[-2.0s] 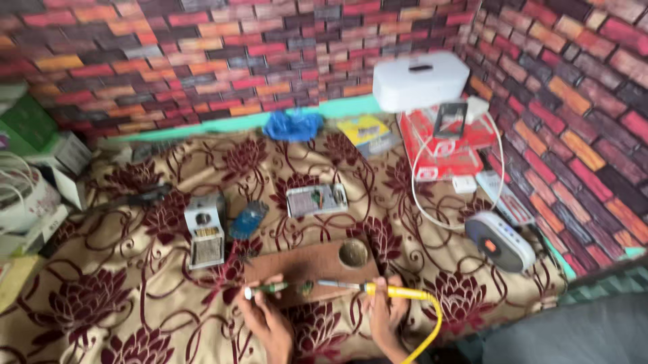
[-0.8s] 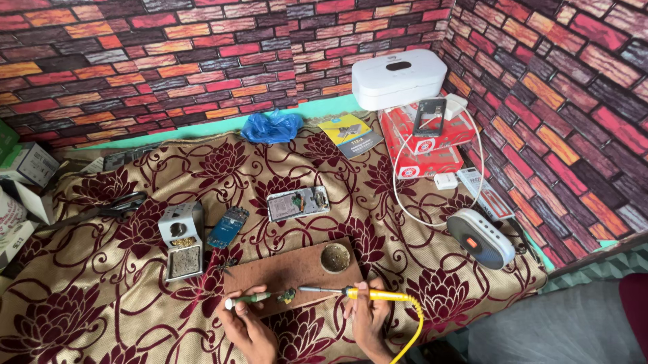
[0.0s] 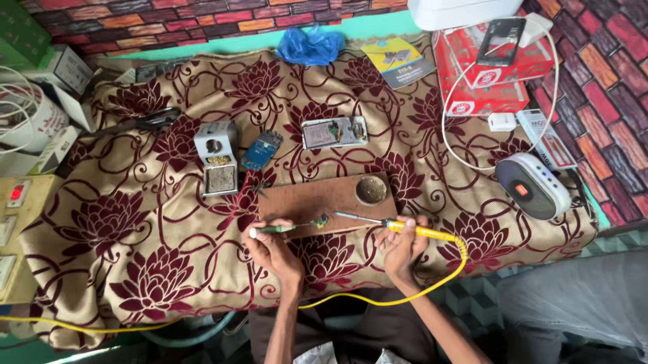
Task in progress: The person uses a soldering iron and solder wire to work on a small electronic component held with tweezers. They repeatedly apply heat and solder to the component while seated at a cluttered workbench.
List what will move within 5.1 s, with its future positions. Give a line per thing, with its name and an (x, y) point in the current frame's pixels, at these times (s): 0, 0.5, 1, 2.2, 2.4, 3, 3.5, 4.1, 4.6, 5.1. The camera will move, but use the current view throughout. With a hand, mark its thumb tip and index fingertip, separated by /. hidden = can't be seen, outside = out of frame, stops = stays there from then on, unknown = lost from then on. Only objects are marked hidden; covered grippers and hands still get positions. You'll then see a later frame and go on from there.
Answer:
yellow soldering iron: (405, 227) (406, 226) (401, 228) (398, 223) (401, 221) (400, 224) (400, 223) (400, 228) (428, 216) (436, 210)
green and white screwdriver: (276, 230) (282, 223) (323, 264) (293, 224) (300, 221) (294, 218) (296, 219) (298, 225) (291, 217) (290, 216)
left hand: (260, 228)/(268, 219) (267, 228)/(273, 220) (322, 247)/(316, 229) (286, 226)/(290, 216) (292, 226)/(296, 213) (288, 220)/(291, 211) (290, 224)/(295, 213) (291, 227)/(294, 216) (284, 220)/(288, 213) (284, 215)/(289, 209)
right hand: (411, 219)/(402, 219) (409, 219)/(399, 221) (403, 221)/(394, 223) (399, 220)/(390, 221) (401, 219)/(391, 220) (402, 217)/(391, 219) (402, 220)/(392, 222) (401, 229)/(395, 222) (433, 223)/(428, 209) (449, 212)/(438, 201)

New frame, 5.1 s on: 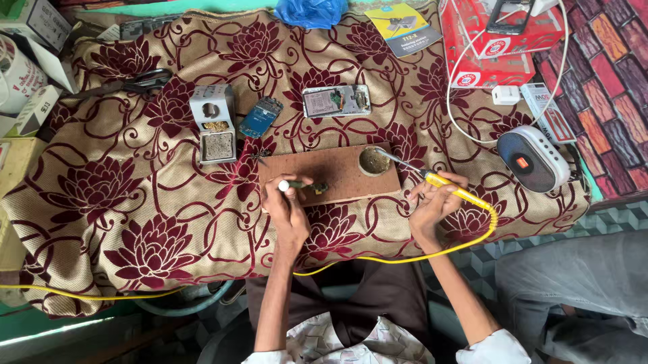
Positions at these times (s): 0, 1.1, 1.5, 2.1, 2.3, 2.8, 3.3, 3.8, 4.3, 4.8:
yellow soldering iron: (441, 183) (439, 182) (441, 184) (438, 184) (436, 185) (430, 181) (429, 185) (425, 189) (423, 188) (428, 176)
green and white screwdriver: (296, 185) (298, 196) (299, 201) (311, 188) (308, 187) (301, 188) (314, 192) (290, 185) (284, 184) (276, 177)
left hand: (290, 184)/(294, 178) (463, 265)/(467, 256) (291, 206)/(293, 191) (299, 188)/(314, 177) (301, 189)/(304, 179) (295, 195)/(299, 178) (306, 198)/(314, 194) (280, 183)/(285, 178) (273, 184)/(279, 179) (264, 180)/(270, 171)
right hand: (455, 185)/(443, 175) (445, 180)/(435, 173) (444, 181)/(437, 174) (440, 184)/(435, 177) (440, 183)/(434, 177) (433, 184)/(431, 175) (426, 186)/(430, 178) (428, 194)/(425, 181) (424, 189)/(423, 181) (431, 179)/(425, 166)

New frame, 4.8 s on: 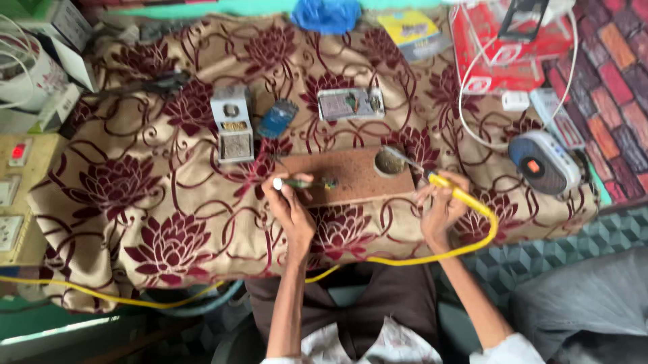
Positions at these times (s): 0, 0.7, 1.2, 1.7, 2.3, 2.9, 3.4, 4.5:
yellow soldering iron: (443, 185) (414, 216) (410, 206) (406, 203) (410, 207) (408, 210) (406, 211) (381, 183)
right hand: (446, 188)/(440, 175) (418, 215)/(411, 206) (414, 204)/(405, 199) (408, 198)/(399, 198) (414, 199)/(403, 203) (411, 200)/(402, 203) (406, 203)/(402, 208) (372, 173)/(380, 191)

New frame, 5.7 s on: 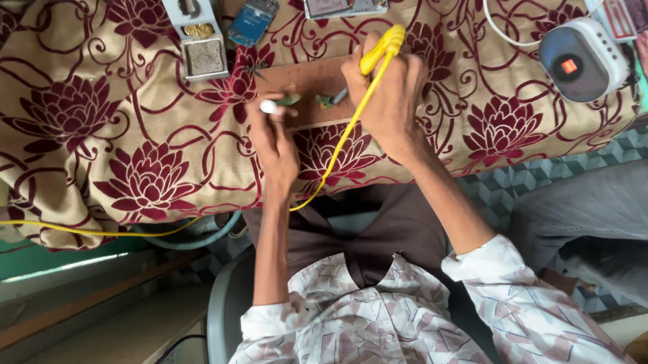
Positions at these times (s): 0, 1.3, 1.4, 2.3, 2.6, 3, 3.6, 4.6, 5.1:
yellow soldering iron: (373, 59) (373, 74) (369, 70) (351, 90) (363, 88) (450, 81) (494, 63) (473, 76) (471, 80)
green and white screwdriver: (286, 101) (292, 91) (292, 91) (292, 91) (292, 91) (292, 91) (292, 91) (269, 108) (299, 54)
left hand: (279, 109)/(286, 96) (367, 266)/(371, 263) (363, 262)/(369, 258) (372, 284)/(370, 275) (374, 269)/(372, 262) (371, 263)/(366, 244) (314, 166)/(301, 144) (270, 102)/(274, 92) (289, 43)/(298, 41)
right hand: (355, 58)/(372, 51) (348, 67)/(362, 78) (344, 67)/(356, 76) (342, 83)/(347, 82) (346, 75)/(357, 82) (447, 58)/(444, 79) (491, 71)/(499, 54) (482, 74)/(472, 68) (482, 75)/(467, 70)

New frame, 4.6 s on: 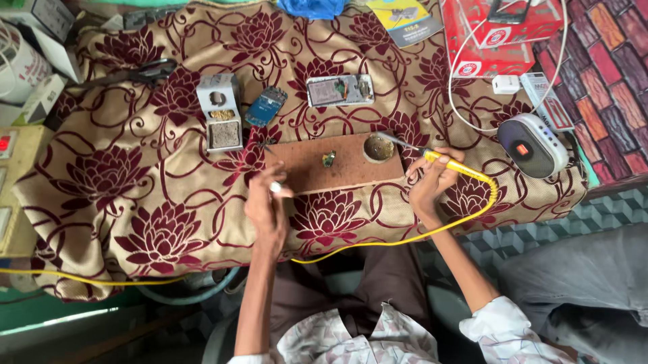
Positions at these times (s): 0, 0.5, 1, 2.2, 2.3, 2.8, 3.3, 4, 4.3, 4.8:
green and white screwdriver: (277, 185) (303, 145) (302, 149) (304, 150) (304, 149) (299, 152) (302, 151) (294, 158) (298, 162) (291, 168)
small green circuit board: (329, 159) (329, 159) (329, 159) (329, 159) (329, 159) (329, 159) (329, 159) (322, 171) (323, 172) (326, 176)
left hand: (278, 181)/(282, 173) (296, 137)/(302, 135) (289, 146)/(299, 143) (294, 141)/(297, 130) (292, 140)/(296, 127) (287, 142)/(288, 124) (290, 144)/(290, 125) (283, 149)/(270, 122) (292, 156)/(261, 129) (290, 172)/(259, 148)

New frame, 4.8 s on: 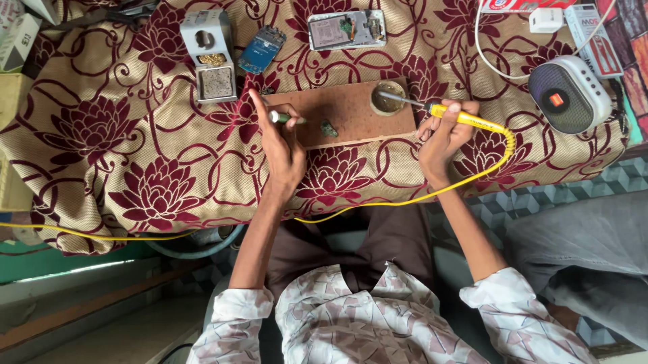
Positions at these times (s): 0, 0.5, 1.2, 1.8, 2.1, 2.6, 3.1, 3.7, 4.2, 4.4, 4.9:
yellow soldering iron: (451, 114) (455, 119) (436, 146) (425, 136) (422, 138) (419, 135) (418, 138) stops
green and white screwdriver: (290, 118) (306, 124) (297, 122) (293, 123) (298, 125) (299, 124) (293, 116) stops
left hand: (288, 122)/(251, 93) (299, 123)/(261, 92) (288, 116)/(263, 86) (290, 119)/(267, 90) (295, 120)/(273, 90) (296, 120)/(269, 91) (287, 125)/(255, 83) (284, 131)/(255, 87) stops
right hand: (456, 104)/(446, 106) (464, 113)/(451, 110) (430, 143)/(434, 131) (425, 133)/(417, 124) (424, 133)/(414, 127) (423, 128)/(411, 127) (420, 133)/(411, 129) (413, 133)/(406, 132) stops

